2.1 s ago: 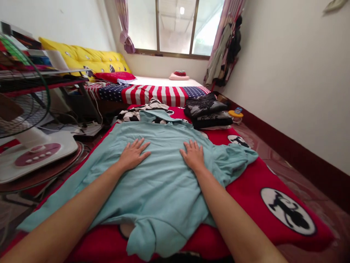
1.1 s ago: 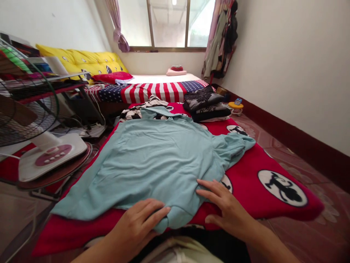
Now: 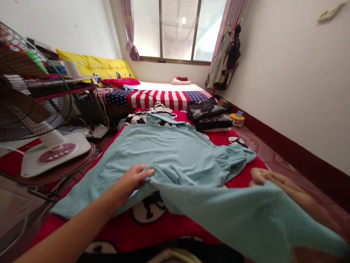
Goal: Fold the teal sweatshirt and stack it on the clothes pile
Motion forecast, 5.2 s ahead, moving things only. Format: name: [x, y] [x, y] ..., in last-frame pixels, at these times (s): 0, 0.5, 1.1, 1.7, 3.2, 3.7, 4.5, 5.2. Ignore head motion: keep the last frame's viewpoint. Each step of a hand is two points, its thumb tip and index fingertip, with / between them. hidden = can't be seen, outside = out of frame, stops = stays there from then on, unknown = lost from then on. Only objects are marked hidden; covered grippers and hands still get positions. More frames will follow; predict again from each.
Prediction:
teal sweatshirt: [164, 164] [159, 155] [158, 154] [157, 159] [162, 162] [168, 155] [167, 157] [166, 152]
right hand: [262, 179]/[255, 191] [202, 170]/[202, 167] [202, 187]/[203, 183] [214, 180]/[210, 178] [259, 164]/[255, 155] [227, 139]/[229, 137] [211, 193]/[212, 186] [217, 195]/[215, 192]

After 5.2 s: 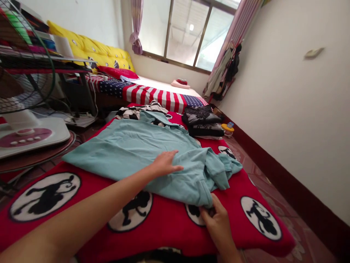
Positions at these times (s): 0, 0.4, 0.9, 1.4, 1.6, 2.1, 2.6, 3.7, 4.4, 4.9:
teal sweatshirt: [156, 153] [156, 153] [156, 153] [156, 152] [156, 153] [163, 154] [162, 153] [156, 153] stops
left hand: [182, 167]/[178, 152] [196, 160]/[192, 159] [185, 154]/[180, 145] [180, 152]/[178, 138] [178, 155]/[179, 139] [151, 164]/[150, 149] [107, 142]/[107, 140] [172, 183]/[177, 169] [169, 179]/[174, 169] [167, 152]/[161, 130]
right hand: [201, 204]/[200, 200] [207, 207]/[200, 195] [210, 196]/[213, 204] [205, 187]/[207, 181] [204, 187]/[205, 184] [181, 193]/[182, 177] [179, 197]/[177, 184] [203, 163]/[207, 161] unknown

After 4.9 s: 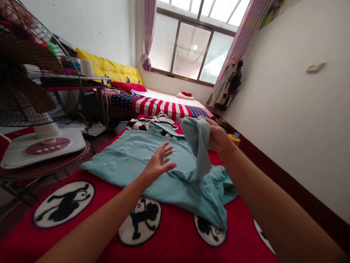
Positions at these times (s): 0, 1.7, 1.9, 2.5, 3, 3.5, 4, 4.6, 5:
right hand: [199, 124]/[201, 122] [193, 173]/[193, 178] [193, 178]/[193, 177] [188, 181]/[185, 174] [206, 190]/[210, 184] [207, 189]/[208, 183] [209, 185]/[208, 185] [183, 196]/[187, 179] [183, 196]/[185, 180]

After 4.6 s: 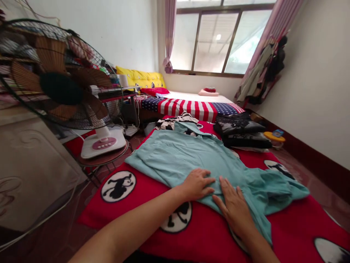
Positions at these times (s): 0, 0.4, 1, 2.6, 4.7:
teal sweatshirt: [194, 162] [200, 163] [202, 167] [192, 185] [187, 180]
left hand: [214, 190]/[215, 180] [169, 163]/[170, 154] [146, 155]/[144, 151] unknown
right hand: [213, 196]/[216, 179] [213, 196]/[215, 180] [189, 193]/[184, 186] [269, 243]/[249, 216] [261, 151]/[251, 160]

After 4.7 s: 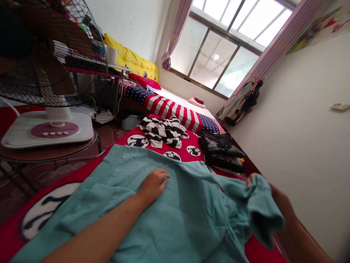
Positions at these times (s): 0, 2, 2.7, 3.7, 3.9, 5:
teal sweatshirt: [167, 205] [167, 224] [160, 224] [164, 206] [167, 204] [170, 209]
left hand: [167, 180]/[172, 179] [117, 196]/[121, 193] [133, 163]/[121, 169] [147, 177]/[150, 171] [178, 228]/[186, 222] [142, 173]/[144, 171]

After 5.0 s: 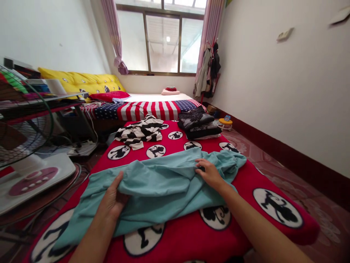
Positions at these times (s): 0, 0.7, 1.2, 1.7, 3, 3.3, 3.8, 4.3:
teal sweatshirt: [159, 188] [159, 189] [160, 187] [159, 187] [166, 187] [166, 187] [163, 186] [157, 191]
left hand: [124, 174]/[125, 171] [107, 168]/[101, 164] [157, 185]/[159, 178] [167, 186]/[172, 186] [123, 169]/[117, 170] [122, 167]/[114, 170] [116, 165]/[110, 168] [112, 168]/[103, 165]
right hand: [197, 170]/[194, 167] [188, 152]/[190, 154] [197, 160]/[197, 158] [197, 153]/[197, 156] [199, 155]/[194, 150] [196, 160]/[195, 154] [195, 152]/[195, 152] [188, 152]/[190, 152]

